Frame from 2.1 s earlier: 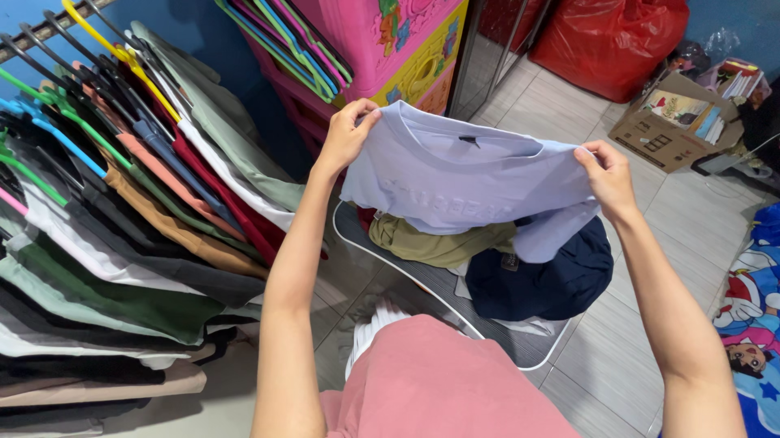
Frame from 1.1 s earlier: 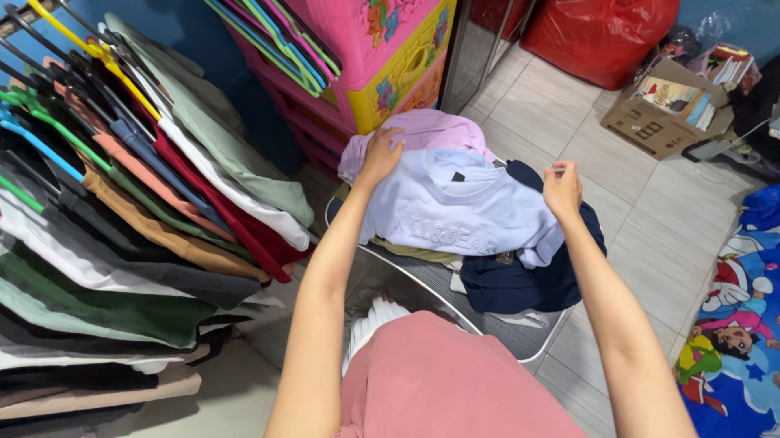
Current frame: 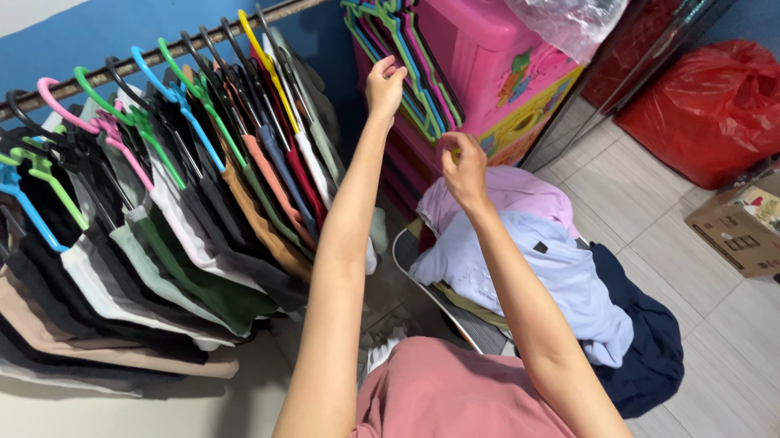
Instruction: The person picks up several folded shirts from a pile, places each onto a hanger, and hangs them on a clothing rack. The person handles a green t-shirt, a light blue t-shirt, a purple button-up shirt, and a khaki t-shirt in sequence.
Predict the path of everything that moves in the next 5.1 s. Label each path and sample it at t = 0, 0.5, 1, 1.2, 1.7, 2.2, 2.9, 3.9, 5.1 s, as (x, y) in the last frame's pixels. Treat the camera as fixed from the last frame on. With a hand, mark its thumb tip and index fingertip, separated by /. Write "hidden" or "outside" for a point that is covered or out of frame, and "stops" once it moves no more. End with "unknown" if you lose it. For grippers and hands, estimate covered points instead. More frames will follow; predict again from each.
light blue t-shirt: (518, 270) (518, 270) (518, 270) (518, 270) (518, 270) (518, 270) (518, 270) (508, 276) (555, 267)
light green plastic hanger: (400, 67) (400, 50) (366, 57) (368, 75) (435, 142) (506, 219) (486, 234) (479, 221) (546, 219)
left hand: (403, 69)/(391, 57) (408, 57)/(403, 51) (377, 64)/(376, 54) (392, 90)/(387, 79) (459, 161)/(454, 147) (462, 213)/(458, 189) (441, 229)/(440, 222) (428, 219)/(427, 212) (499, 216)/(498, 207)
right hand: (446, 150)/(446, 135) (435, 141)/(436, 117) (416, 150)/(413, 126) (420, 158)/(419, 137) (495, 193)/(499, 192) (573, 252)/(576, 252) (576, 261)/(582, 255) (558, 262)/(565, 258) (566, 252)/(572, 224)

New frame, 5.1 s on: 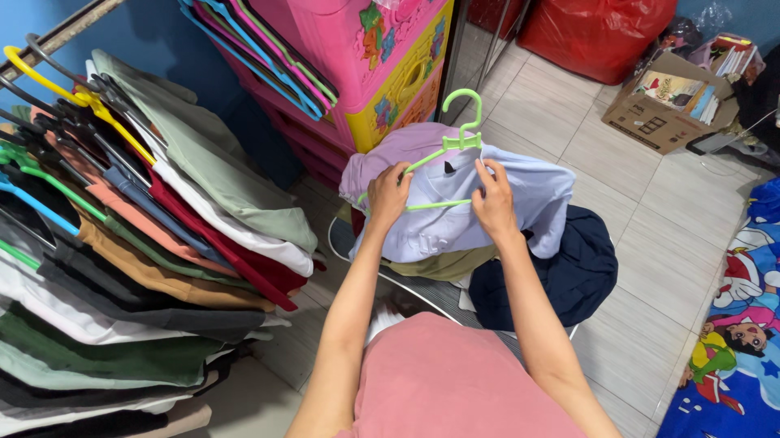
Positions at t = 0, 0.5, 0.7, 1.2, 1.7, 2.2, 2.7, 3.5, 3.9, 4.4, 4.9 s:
light blue t-shirt: (463, 209) (467, 211) (467, 213) (465, 217) (467, 225) (464, 224) (461, 230) (455, 236) (451, 232) (447, 229) (447, 218)
light green plastic hanger: (453, 164) (466, 162) (466, 161) (473, 155) (482, 161) (482, 167) (483, 167) (466, 172) (446, 158) (464, 148) (487, 141)
left hand: (411, 174)/(408, 167) (413, 168)/(413, 162) (415, 168)/(414, 162) (477, 209)/(473, 197) (401, 195)/(391, 202) (370, 186)/(372, 172) (398, 176)/(394, 172) (418, 186)/(414, 181) (398, 174)/(395, 170) (377, 161)/(333, 135) (423, 222)/(403, 202)
right hand: (481, 190)/(478, 161) (501, 163)/(503, 151) (492, 161)/(493, 149) (494, 160)/(494, 151) (503, 161)/(503, 150) (502, 168)/(500, 162) (503, 166)/(499, 164) (496, 173)/(489, 158) (505, 173)/(506, 158) (515, 176)/(516, 170) (527, 182)/(520, 175)

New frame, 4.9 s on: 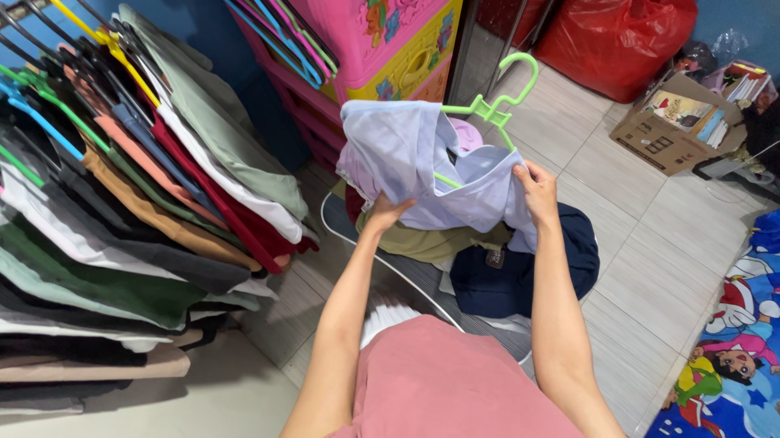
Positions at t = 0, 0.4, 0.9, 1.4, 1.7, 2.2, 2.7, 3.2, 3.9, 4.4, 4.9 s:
light blue t-shirt: (433, 189) (435, 172) (352, 194) (196, 263) (170, 286) (188, 300) (197, 271) (205, 271) (241, 259) (228, 262) (225, 257)
light green plastic hanger: (483, 127) (484, 104) (366, 67) (172, 137) (126, 164) (100, 212) (145, 172) (178, 157) (182, 157) (179, 182) (155, 170)
left hand: (415, 202)/(398, 183) (429, 180)/(426, 169) (323, 196)/(314, 179) (176, 287)/(165, 273) (145, 321)/(130, 309) (48, 361)/(24, 355) (67, 325)/(24, 321) outside/(2, 330) (85, 289)/(101, 286) (78, 268)/(87, 272) (89, 258)/(93, 253)
right hand: (516, 167)/(511, 161) (507, 161)/(501, 158) (410, 134)/(401, 130) (256, 180)/(248, 180) (218, 192)/(212, 187) (172, 199)/(173, 186) (217, 162)/(216, 155) (246, 145)/(241, 139) (246, 141)/(244, 136) (245, 155)/(239, 148) (228, 149)/(224, 144)

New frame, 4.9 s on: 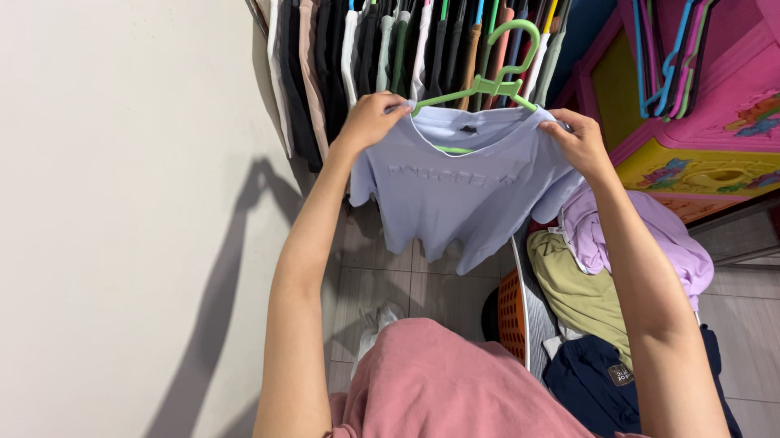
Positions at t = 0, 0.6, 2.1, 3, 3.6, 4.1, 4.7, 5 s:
light blue t-shirt: (457, 183) (448, 184) (409, 173) (401, 182) (434, 191) (453, 186) stops
light green plastic hanger: (492, 95) (466, 97) (396, 77) (400, 96) (463, 106) (481, 90) (486, 94) (479, 97)
left hand: (409, 106)/(406, 106) (459, 100)/(459, 82) (389, 72)/(392, 70) (390, 92)/(393, 92) (452, 102)/(454, 100) (446, 144)/(451, 136) (432, 154)/(432, 152) (414, 128)/(418, 117)
right hand: (542, 124)/(540, 119) (523, 123)/(522, 119) (511, 181)/(512, 169) (531, 141)/(529, 133) (495, 130)/(492, 114) (516, 113)/(514, 106) (523, 120)/(519, 113) (516, 122)/(513, 116)

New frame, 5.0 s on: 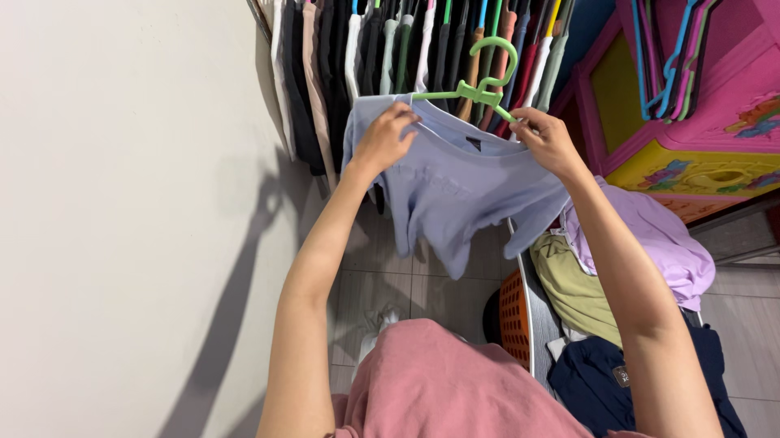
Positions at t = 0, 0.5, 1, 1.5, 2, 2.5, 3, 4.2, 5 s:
light blue t-shirt: (453, 185) (455, 188) (451, 190) (469, 224) (499, 281) (544, 328) (548, 257) (536, 135) (518, 144)
light green plastic hanger: (477, 100) (501, 97) (512, 107) (510, 150) (562, 216) (625, 220) (642, 140) (601, 7) (558, 11)
left hand: (412, 131)/(415, 120) (352, 138)/(353, 136) (352, 121)/(350, 113) (461, 154)/(464, 129) (536, 205)/(545, 196) (602, 208)/(611, 196) (624, 134)/(623, 109) (594, 27)/(601, 12) (546, 53)/(554, 31)
right hand: (513, 125)/(510, 119) (536, 123)/(530, 117) (545, 138)/(538, 133) (545, 180)/(539, 170) (576, 277)/(572, 250) (619, 279)/(627, 251) (628, 196)/(643, 173) (563, 104)/(585, 66) (537, 98)/(553, 65)

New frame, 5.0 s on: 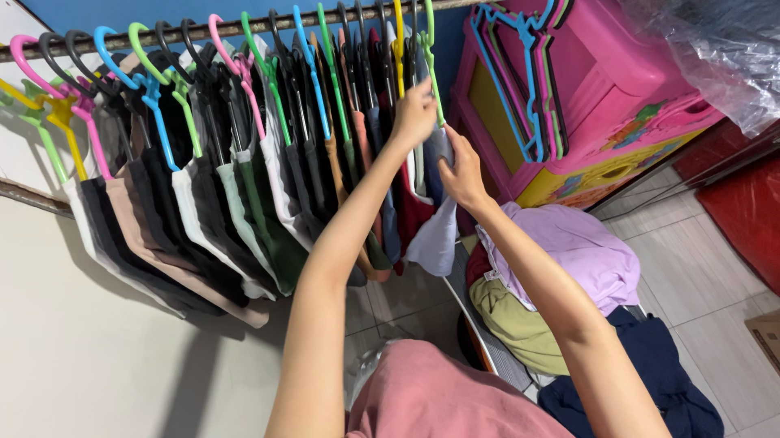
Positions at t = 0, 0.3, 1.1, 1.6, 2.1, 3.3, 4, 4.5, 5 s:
light blue t-shirt: (439, 201) (439, 218) (453, 195) (440, 203) stops
light green plastic hanger: (430, 67) (439, 73) (439, 73) (439, 73) (432, 60) (451, 73) stops
light purple shirt: (567, 255) (567, 255) (567, 255) (567, 255) (567, 255) (567, 255) (572, 264) (571, 269) (570, 272)
left hand: (434, 100)/(434, 76) (430, 169)/(436, 156) (411, 280)/(412, 275) (425, 123)/(432, 110) (427, 91)/(427, 88) (530, 242)/(534, 213) (506, 244)/(508, 226) (510, 238)/(499, 213) (514, 236)/(506, 236)
right hand: (441, 159)/(445, 123) (439, 169)/(449, 128) (473, 218)/(466, 192) (441, 183)/(456, 154) (431, 181)/(435, 152) (534, 272)/(547, 253) (557, 305)/(565, 293) (537, 304)/(557, 300) (537, 308)/(536, 308)

